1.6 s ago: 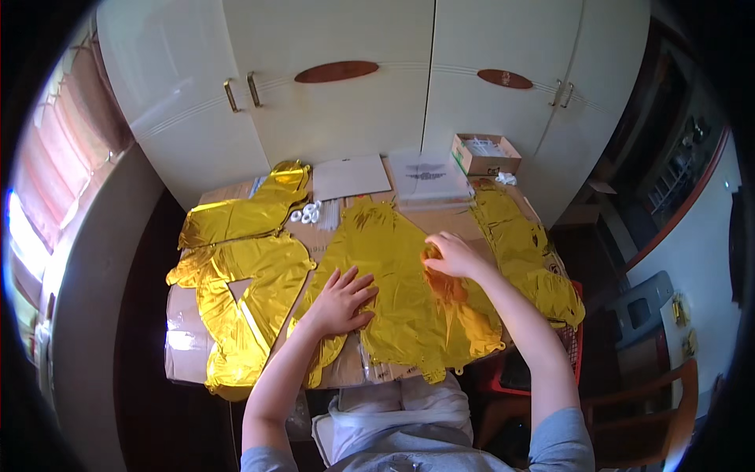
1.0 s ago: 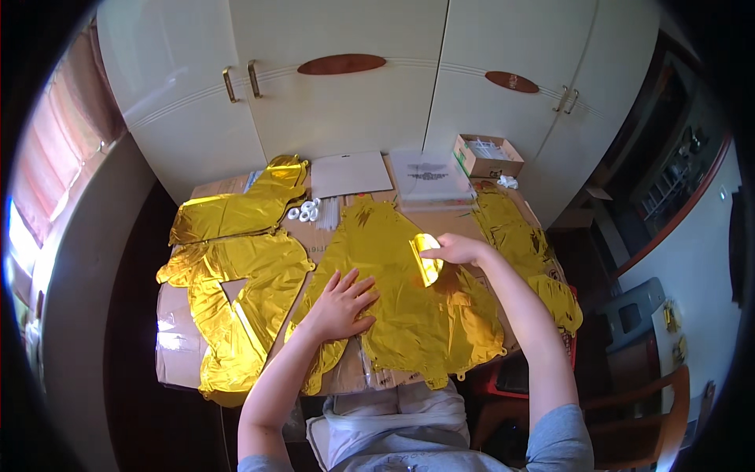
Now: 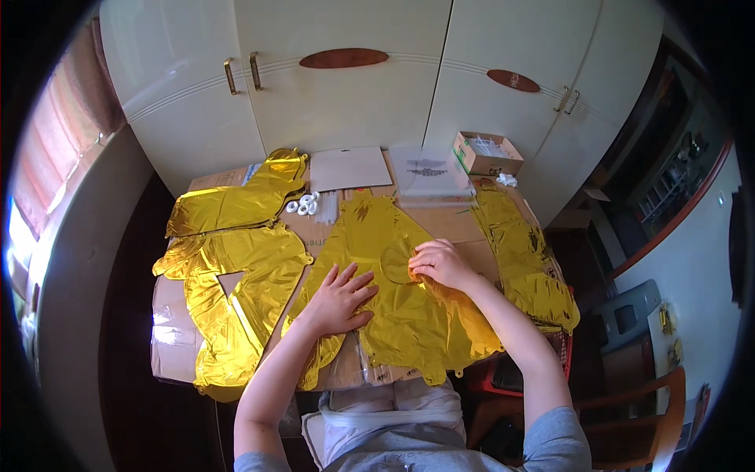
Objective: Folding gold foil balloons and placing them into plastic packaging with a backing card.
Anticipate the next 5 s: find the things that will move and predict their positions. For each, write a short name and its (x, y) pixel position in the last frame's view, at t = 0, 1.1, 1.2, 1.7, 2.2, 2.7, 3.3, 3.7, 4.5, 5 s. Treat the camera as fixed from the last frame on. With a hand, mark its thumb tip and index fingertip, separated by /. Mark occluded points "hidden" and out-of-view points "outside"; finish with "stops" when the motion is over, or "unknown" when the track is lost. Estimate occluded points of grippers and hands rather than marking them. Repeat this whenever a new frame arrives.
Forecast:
right hand: (414, 271)/(411, 265) (411, 289)/(401, 238) (411, 290)/(400, 239) (412, 291)/(403, 229) (483, 338)/(498, 315) (485, 359)/(479, 368) (465, 350)/(470, 352) (398, 368)/(400, 366) (432, 344)/(424, 327) (430, 361)/(421, 305)

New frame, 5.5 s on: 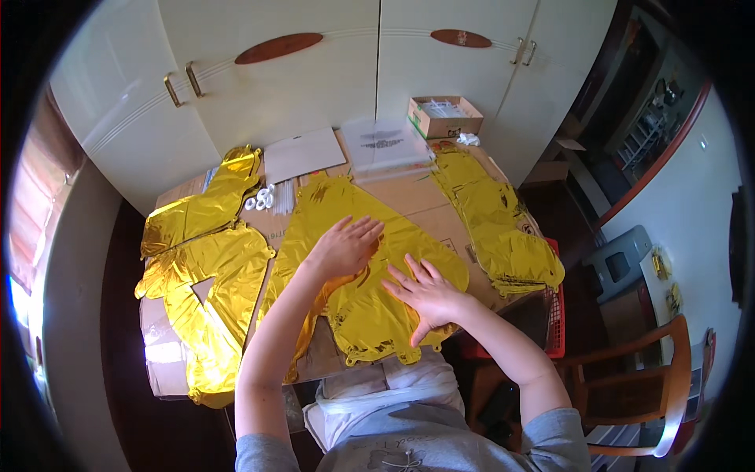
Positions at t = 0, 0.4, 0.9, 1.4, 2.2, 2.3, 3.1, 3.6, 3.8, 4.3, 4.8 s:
left hand: (370, 253)/(378, 224) (383, 296)/(380, 236) unknown
right hand: (415, 347)/(386, 280) (413, 344)/(391, 278) (433, 329)/(448, 308) (391, 343)/(392, 335) (394, 355)/(392, 331) (405, 319)/(400, 305) (409, 332)/(393, 286) (429, 347)/(411, 331) (434, 354)/(416, 344) (440, 402)/(438, 411) (432, 433)/(462, 421)

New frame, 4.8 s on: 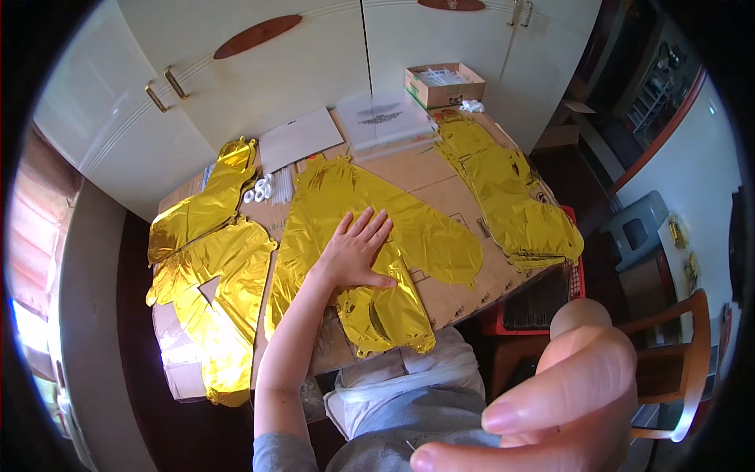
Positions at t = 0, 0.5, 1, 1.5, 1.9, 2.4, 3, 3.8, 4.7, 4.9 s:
gold foil balloon: hidden hidden (362, 250) (361, 250) (361, 250) (361, 250) (353, 255) (364, 265) stops
right hand: (424, 459)/(445, 467) outside outside outside unknown

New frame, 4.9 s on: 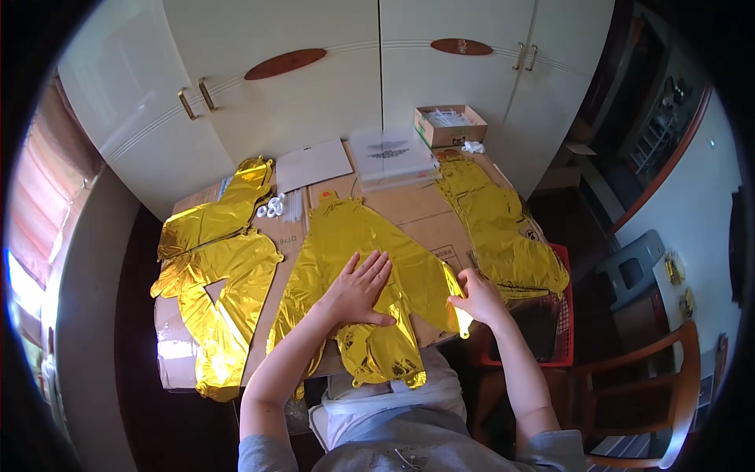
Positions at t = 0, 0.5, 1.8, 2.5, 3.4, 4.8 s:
gold foil balloon: (362, 289) (363, 289) (350, 293) stops
right hand: (451, 299)/(463, 280) (453, 290)/(465, 273) (378, 313)/(376, 293) (412, 312)/(400, 304) (419, 323)/(405, 312) (415, 325)/(404, 313)

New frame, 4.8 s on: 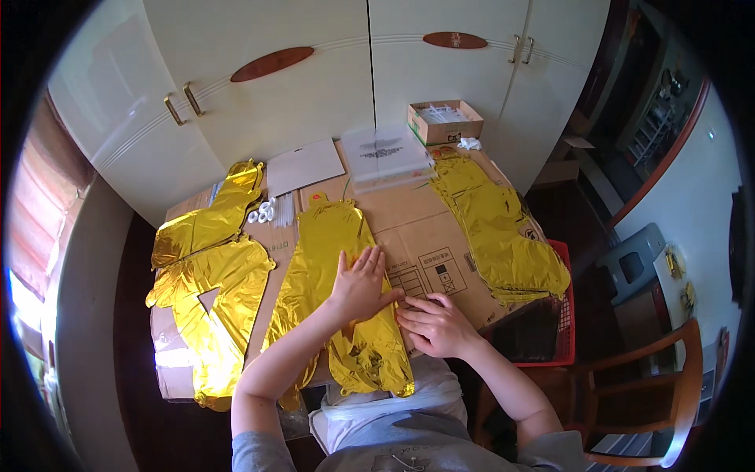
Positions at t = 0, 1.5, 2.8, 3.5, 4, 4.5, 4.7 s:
right hand: (413, 331)/(402, 319) (396, 257)/(380, 256) (427, 322)/(409, 321) (421, 323)/(410, 322) (420, 325)/(414, 326) (384, 284)/(387, 252) (382, 283)/(386, 251)

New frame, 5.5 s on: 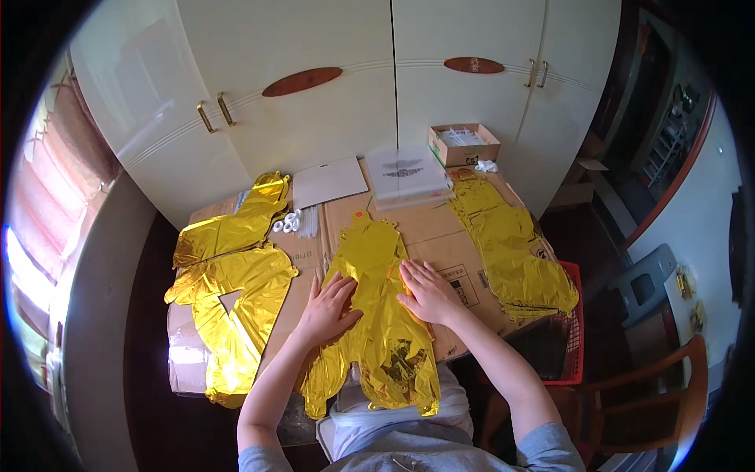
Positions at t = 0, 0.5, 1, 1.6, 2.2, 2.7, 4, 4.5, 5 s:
left hand: (360, 314)/(351, 282) (359, 309)/(347, 284) (360, 257)/(342, 244) (363, 228)/(351, 228) (363, 225)/(355, 224) (363, 224)/(349, 210) (361, 365)/(364, 346) (366, 367)/(368, 347) (308, 376)/(282, 363)

